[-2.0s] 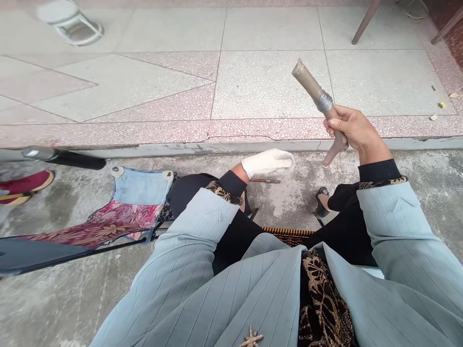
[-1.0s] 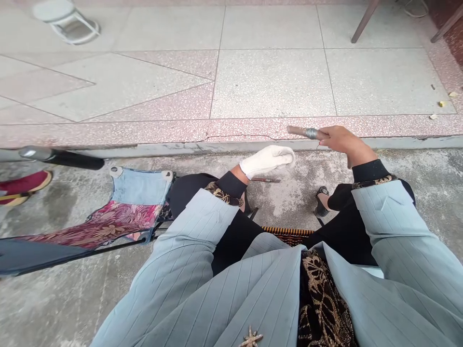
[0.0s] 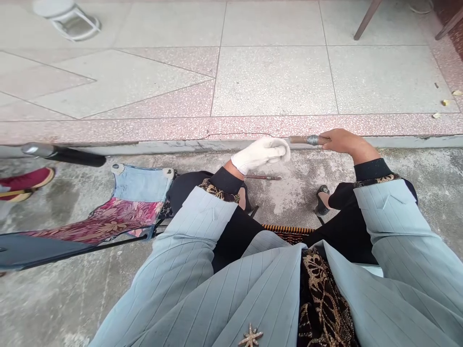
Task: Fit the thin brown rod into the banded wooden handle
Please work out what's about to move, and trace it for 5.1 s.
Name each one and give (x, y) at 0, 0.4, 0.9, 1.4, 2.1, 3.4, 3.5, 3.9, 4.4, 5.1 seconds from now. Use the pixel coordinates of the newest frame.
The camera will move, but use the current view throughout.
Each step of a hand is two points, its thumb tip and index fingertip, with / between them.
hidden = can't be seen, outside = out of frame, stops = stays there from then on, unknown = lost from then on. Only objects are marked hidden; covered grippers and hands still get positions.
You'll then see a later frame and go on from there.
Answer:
wire-banded wooden handle: (315, 141) (308, 168) (316, 132) (336, 93) (328, 120) (310, 175) (310, 182) (323, 129) (309, 182) hidden
thin brown rod: (263, 176) (263, 176) (263, 176) (263, 176) (266, 192) (261, 199) stops
left hand: (292, 152)/(287, 159) (274, 131)/(272, 137) (306, 165)/(300, 174) (295, 151)/(294, 160) (291, 170)/(291, 175) (285, 161)/(286, 165) (285, 160)/(285, 164) (296, 176)/(294, 181) (280, 154)/(281, 159) (288, 163)/(287, 167)
right hand: (323, 149)/(318, 146) (321, 174)/(305, 170) (322, 143)/(318, 139) (336, 111)/(337, 113) (328, 137)/(324, 133) (320, 179)/(309, 175) (322, 185)/(310, 181) (323, 144)/(323, 139) (320, 185)/(308, 177) unknown

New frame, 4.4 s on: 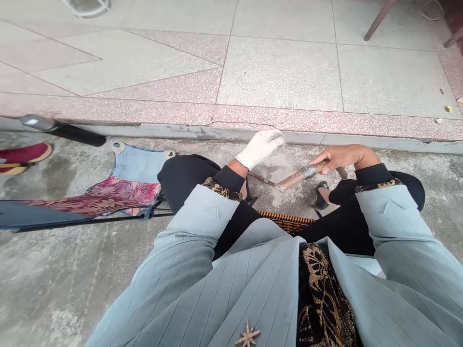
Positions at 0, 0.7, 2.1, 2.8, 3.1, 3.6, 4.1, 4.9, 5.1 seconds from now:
wire-banded wooden handle: (311, 172) hidden (328, 121) (340, 103) (326, 129) (331, 111) (313, 170) (309, 175) (309, 171)
thin brown rod: (262, 178) (262, 178) (262, 178) (262, 178) (262, 178) (270, 187) (278, 195) (270, 186) (269, 186)
left hand: (284, 141)/(284, 147) (292, 151)/(290, 156) (300, 164)/(294, 170) (300, 159)/(298, 166) (299, 161)/(298, 167) (296, 155)/(293, 161) (291, 151)/(291, 156) stops

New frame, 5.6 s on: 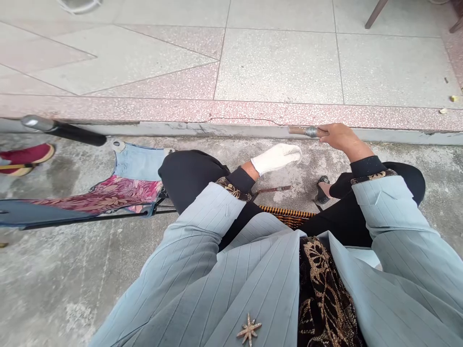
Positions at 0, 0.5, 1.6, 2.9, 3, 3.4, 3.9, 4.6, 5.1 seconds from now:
wire-banded wooden handle: (314, 131) (314, 160) (318, 123) (313, 165) (312, 170) (333, 100) (311, 170) (315, 139) (330, 103)
thin brown rod: (273, 189) (264, 182) (277, 182) (281, 184) stops
left hand: (301, 158)/(298, 164) (291, 144)/(290, 148) (290, 141)/(287, 148) (294, 148)/(293, 153) (287, 139)/(286, 145) (299, 153)/(297, 160) (289, 144)/(289, 149) (297, 154)/(296, 159) (296, 149)/(296, 155)
right hand: (320, 139)/(317, 133) (328, 168)/(311, 163) (324, 140)/(311, 131) unknown

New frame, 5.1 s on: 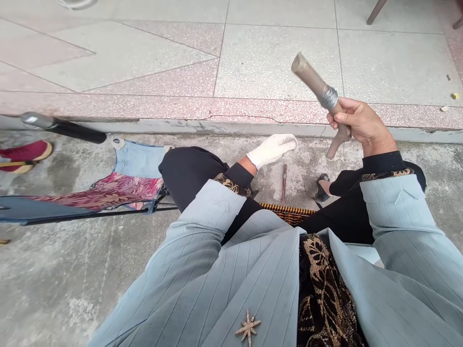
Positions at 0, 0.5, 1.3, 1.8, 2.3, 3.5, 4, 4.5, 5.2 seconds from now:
wire-banded wooden handle: (330, 99) (316, 167) (317, 157) (322, 84) (308, 140) (320, 109) (336, 82) (311, 146) (311, 142)
thin brown rod: (284, 183) (281, 184) (282, 182) (285, 172) (287, 169) (288, 165) (288, 163) (288, 158) (288, 155)
left hand: (296, 146)/(295, 152) (295, 151)/(294, 155) (293, 137)/(290, 141) (291, 127)/(289, 134) (288, 106)/(292, 112) (303, 138)/(298, 144) (299, 122)/(298, 132) (296, 123)/(293, 131) (296, 127)/(295, 134)
right hand: (329, 121)/(320, 113) (327, 164)/(317, 162) (326, 158)/(315, 154) (328, 98)/(320, 87) (319, 145)/(309, 142) (323, 117)/(321, 104) (335, 101)/(325, 95) (320, 150)/(309, 146) (319, 146)/(310, 142)

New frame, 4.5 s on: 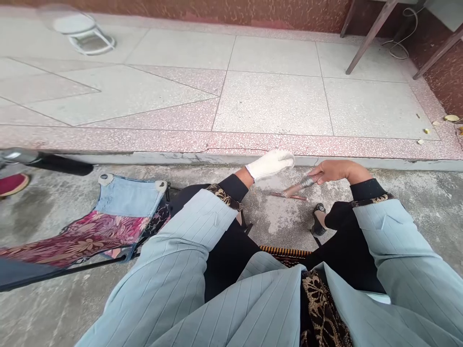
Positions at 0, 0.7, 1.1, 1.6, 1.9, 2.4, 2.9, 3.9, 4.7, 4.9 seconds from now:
wire-banded wooden handle: (309, 181) (308, 177) (325, 127) (306, 179) (313, 131) (309, 158) (306, 152) (308, 171) (311, 149) (309, 163)
thin brown rod: (287, 196) (287, 192) (280, 190) (277, 191) (275, 190) (273, 194) (273, 202) (267, 200) (267, 205) (266, 205)
left hand: (293, 163)/(291, 169) (294, 167)/(292, 171) (301, 176)/(296, 182) (283, 157)/(282, 163) (293, 174)/(292, 180) (288, 169)/(287, 174) (298, 187)/(295, 190) (289, 170)/(289, 175) (300, 188)/(298, 193) (294, 180)/(294, 184)
right hand: (317, 186)/(306, 181) (317, 181)/(307, 176) (324, 138)/(320, 131) (315, 184)/(303, 179) (314, 144)/(307, 135) (315, 170)/(302, 163) (310, 159)/(306, 148) (313, 177)/(306, 171) (312, 157)/(312, 148) (312, 171)/(308, 162)

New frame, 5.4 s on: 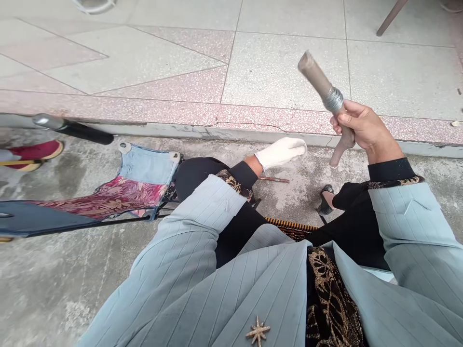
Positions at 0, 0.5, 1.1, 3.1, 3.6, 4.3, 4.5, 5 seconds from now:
wire-banded wooden handle: (334, 101) (318, 169) (320, 158) (333, 132) (328, 165) (333, 114) (326, 127) (338, 103)
thin brown rod: (273, 179) (271, 180) (272, 185) (272, 181) (298, 173) (269, 194) (270, 194) (279, 181)
left hand: (305, 150)/(303, 158) (296, 142)/(296, 148) (306, 153)/(303, 158) (307, 150)/(305, 157) (304, 148)/(302, 153) (308, 160)/(304, 165) (305, 159)/(300, 164) (311, 150)/(309, 158)
right hand: (334, 117)/(325, 109) (329, 170)/(317, 163) (327, 163)/(318, 159) (339, 145)/(327, 138) (333, 164)/(329, 162) (334, 124)/(330, 122) (327, 137)/(324, 132) (338, 114)/(330, 109)

